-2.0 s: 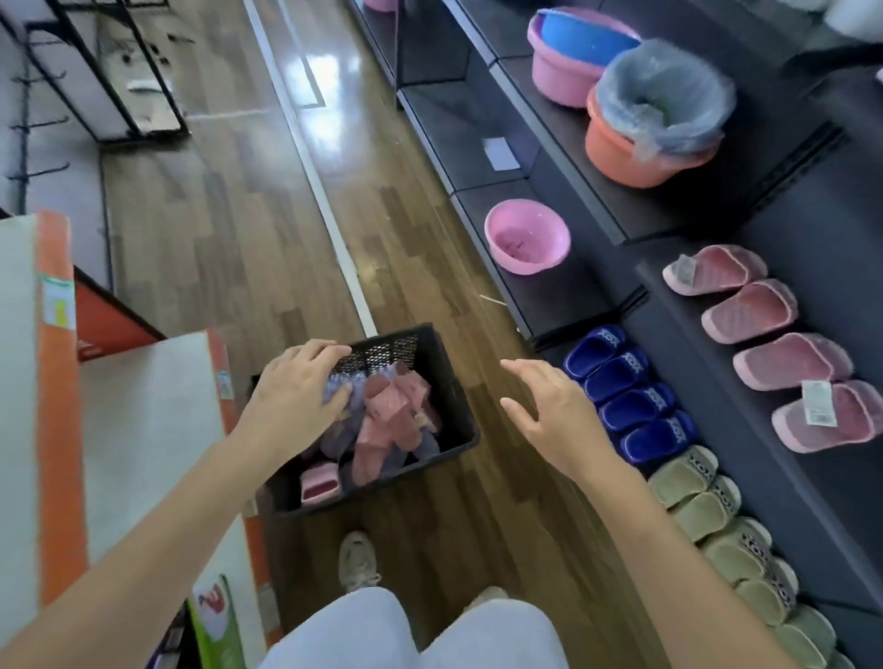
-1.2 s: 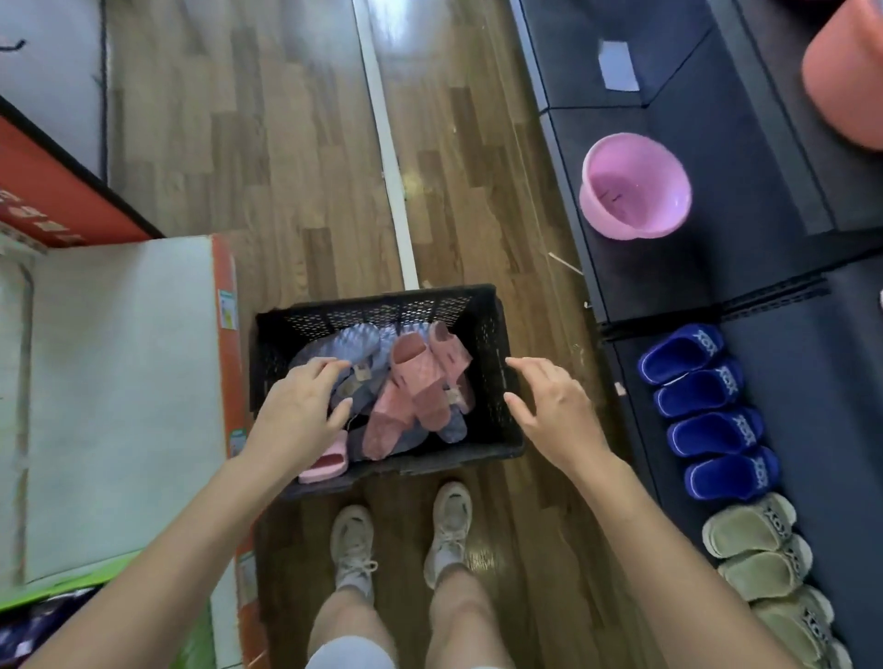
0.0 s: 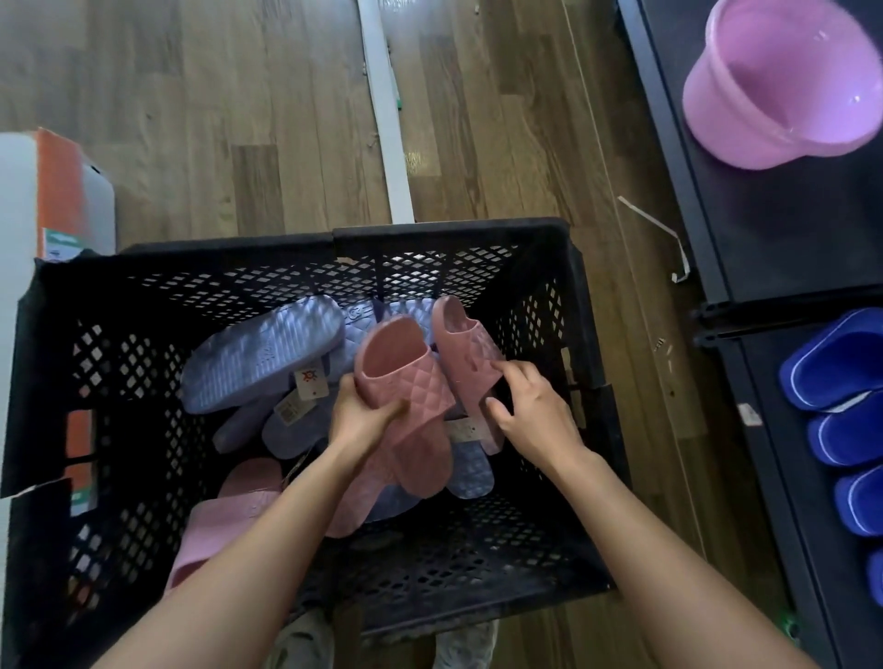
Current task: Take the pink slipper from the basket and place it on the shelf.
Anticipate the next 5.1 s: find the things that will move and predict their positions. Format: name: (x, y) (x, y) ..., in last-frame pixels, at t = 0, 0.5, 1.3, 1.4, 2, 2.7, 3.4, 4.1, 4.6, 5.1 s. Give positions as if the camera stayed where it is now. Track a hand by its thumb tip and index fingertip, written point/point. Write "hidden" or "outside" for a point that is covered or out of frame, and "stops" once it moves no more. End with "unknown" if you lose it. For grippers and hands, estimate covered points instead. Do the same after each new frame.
pink quilted slipper: (406, 403) (361, 411) (271, 432) (278, 439) (301, 442) (22, 579) hidden hidden hidden hidden
pink quilted slipper: (469, 366) (467, 370) (441, 386) (431, 384) (437, 398) (572, 437) hidden hidden hidden hidden
left hand: (409, 398)/(374, 382) (357, 399)/(334, 372) (261, 416)/(245, 394) (256, 418)/(248, 397) (293, 431)/(269, 398) unknown
right hand: (488, 395)/(494, 359) (446, 387)/(489, 331) (441, 397)/(461, 383) (424, 393)/(445, 381) (421, 412)/(452, 372) (577, 482)/(658, 363) unknown

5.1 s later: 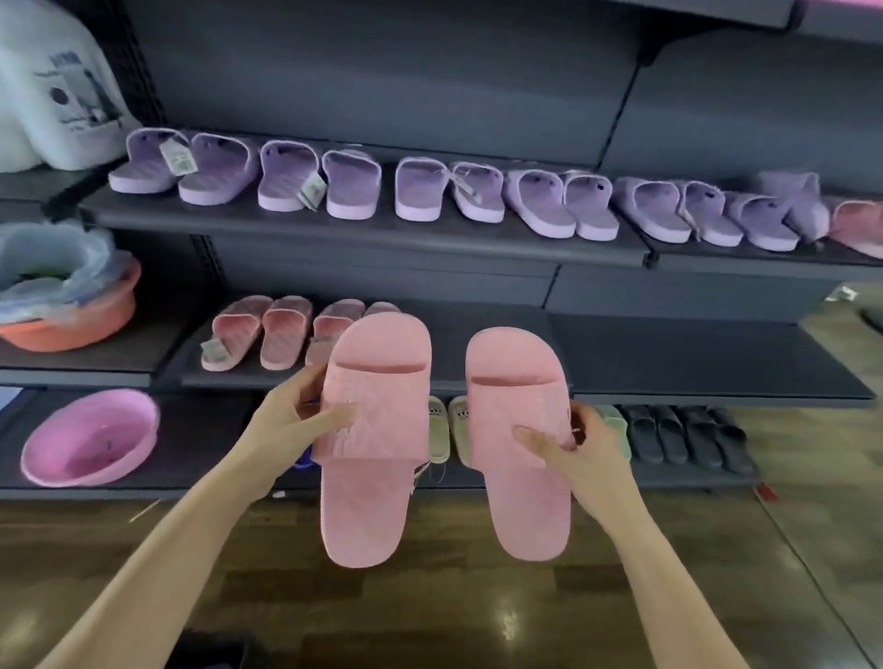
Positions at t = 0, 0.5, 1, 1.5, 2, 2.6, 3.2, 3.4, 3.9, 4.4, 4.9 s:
pink quilted slipper: (373, 436) (448, 413) (426, 380) (430, 359) (421, 356) (419, 345) stops
pink quilted slipper: (520, 440) (558, 402) (502, 366) (483, 352) (467, 345) (469, 343) (469, 343) (469, 343) (469, 343) (469, 343) hidden
left hand: (365, 411)/(356, 363) (467, 368)/(442, 344) (423, 336)/(421, 325) (427, 322)/(428, 324) (419, 311)/(415, 313) (418, 327)/(415, 317) (398, 357)/(395, 334) (400, 394)/(396, 367) (234, 608)/(219, 571) outside outside
right hand: (511, 429)/(547, 407) (553, 391)/(575, 385) (497, 345)/(513, 357) (480, 330)/(488, 341) (474, 319)/(482, 330) (489, 335)/(500, 322) (533, 361)/(533, 336) (556, 380)/(548, 350) (436, 474)/(412, 429) outside/(45, 615) outside

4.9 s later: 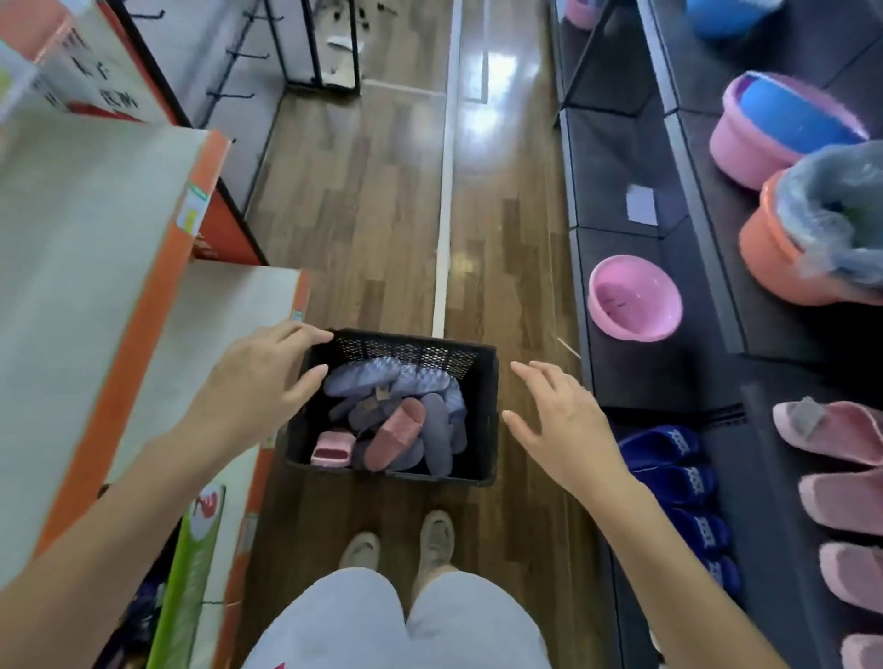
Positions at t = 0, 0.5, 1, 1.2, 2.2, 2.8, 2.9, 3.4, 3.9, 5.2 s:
pink slipper with logo: (333, 448) (333, 448) (333, 448) (333, 448) (333, 443) (337, 429) (337, 427) (339, 411) (338, 363) (484, 311)
pink slipper with logo: (395, 433) (395, 433) (395, 433) (395, 433) (395, 433) (394, 432) (392, 431) (403, 410) (422, 376) (593, 426)
left hand: (321, 367)/(328, 341) (325, 384)/(326, 365) (331, 410)/(332, 396) (335, 427)/(333, 415) (332, 444)/(323, 442) (342, 434)/(327, 429) (341, 430)/(326, 428) (346, 422)/(326, 406) (345, 382)/(324, 361) (460, 339)/(485, 280)
right hand: (504, 406)/(513, 356) (452, 389)/(454, 355) (397, 409)/(404, 390) (397, 422)/(404, 405) (409, 430)/(417, 425) (399, 433)/(413, 433) (395, 434)/(410, 434) (404, 411)/(417, 409) (426, 372)/(450, 357) (614, 424)/(665, 424)

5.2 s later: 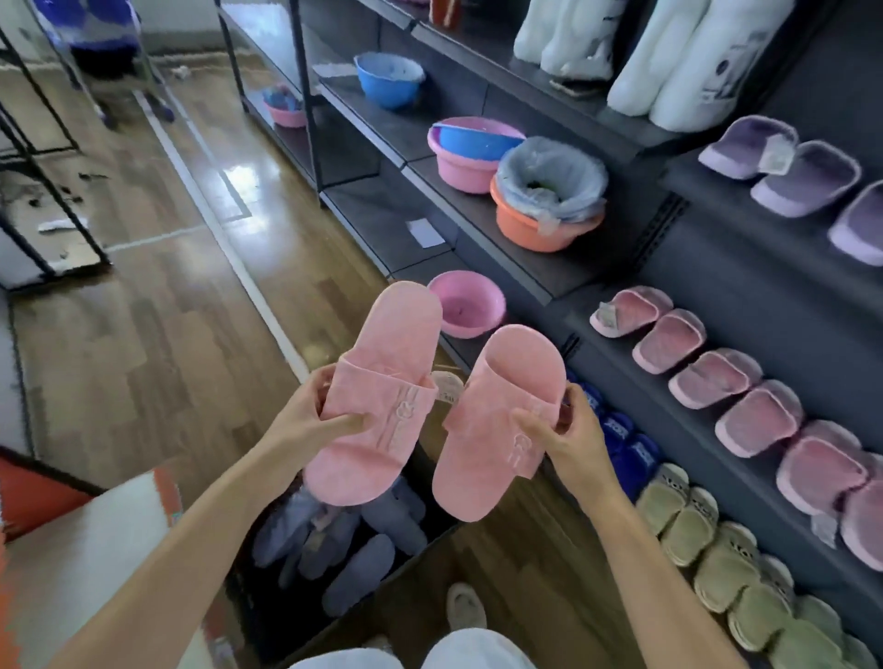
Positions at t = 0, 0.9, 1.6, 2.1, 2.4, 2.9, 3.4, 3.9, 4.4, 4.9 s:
pink slipper with logo: (377, 396) (882, 668) outside outside outside outside stops
pink slipper with logo: (499, 421) outside outside outside outside outside outside outside stops
left hand: (373, 428)/(359, 370) outside/(852, 596) outside outside outside outside outside outside outside outside
right hand: (510, 409)/(536, 387) outside outside outside outside outside outside outside outside outside

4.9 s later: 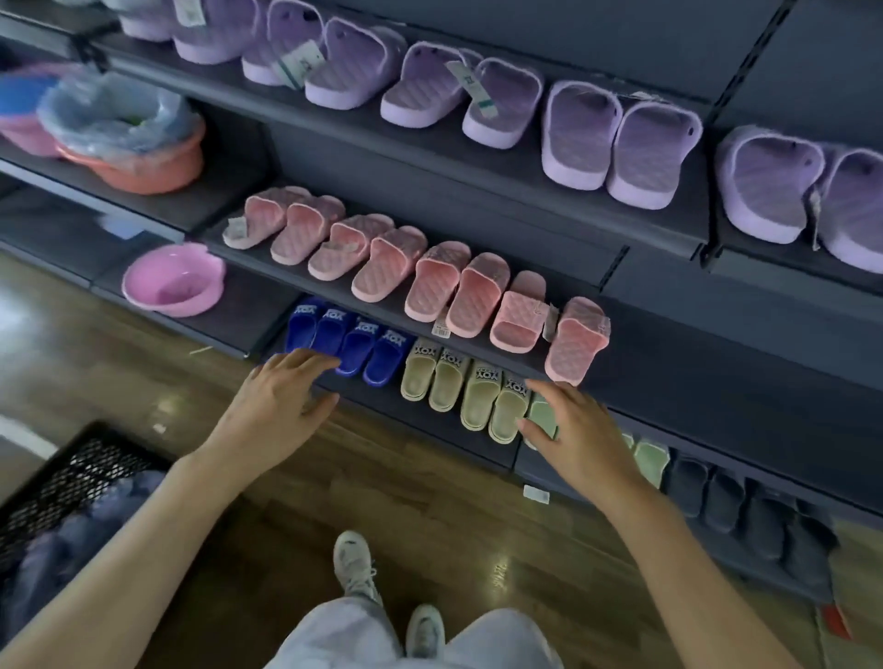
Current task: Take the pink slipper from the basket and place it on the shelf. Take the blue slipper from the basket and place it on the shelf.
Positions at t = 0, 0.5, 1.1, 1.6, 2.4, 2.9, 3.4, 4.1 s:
light blue slipper with tag: hidden hidden (24, 586) (24, 586) (24, 586) (24, 586) (22, 591) outside
light blue quilted slipper: hidden hidden (77, 533) (77, 533) (77, 533) (77, 533) (77, 533) outside
left hand: (334, 398)/(340, 359) (85, 490)/(82, 445) outside outside outside (38, 579)/outside (33, 594)/(15, 584) outside
right hand: (515, 413)/(522, 374) (335, 418)/(335, 372) outside outside outside (73, 518)/(67, 509) (88, 527)/(83, 518) (39, 544)/(36, 535)

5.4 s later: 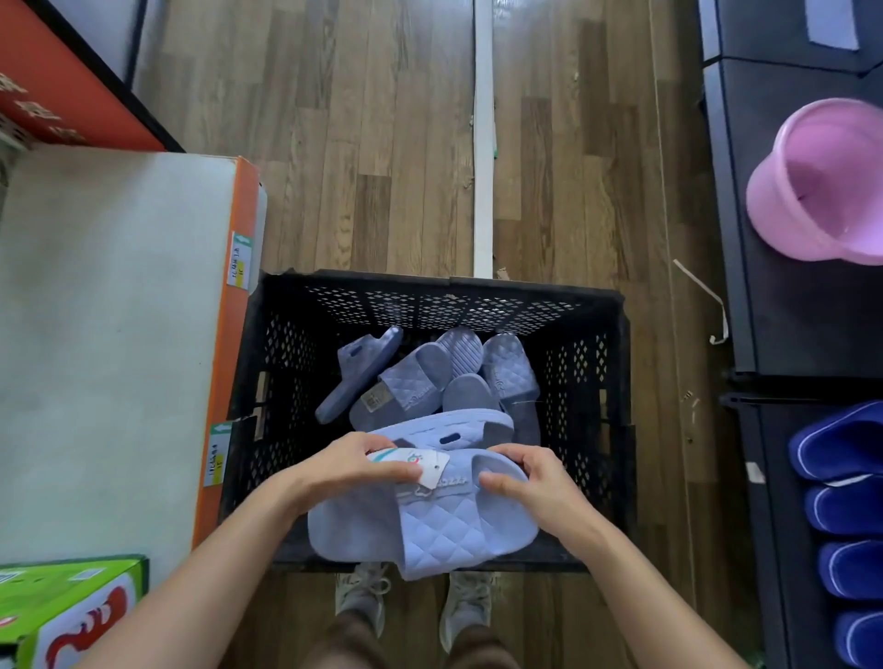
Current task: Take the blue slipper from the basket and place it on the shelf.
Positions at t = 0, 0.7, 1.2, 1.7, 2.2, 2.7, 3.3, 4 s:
light blue slipper with tag: (421, 516) (409, 546) (394, 525) hidden hidden hidden hidden hidden
light blue quilted slipper: (444, 430) (438, 448) (531, 446) outside hidden hidden hidden hidden
left hand: (431, 468)/(410, 473) (400, 525)/(404, 492) (392, 527)/(375, 468) unknown
right hand: (476, 472)/(468, 463) (471, 437)/(466, 404) (577, 418)/(574, 415) outside unknown

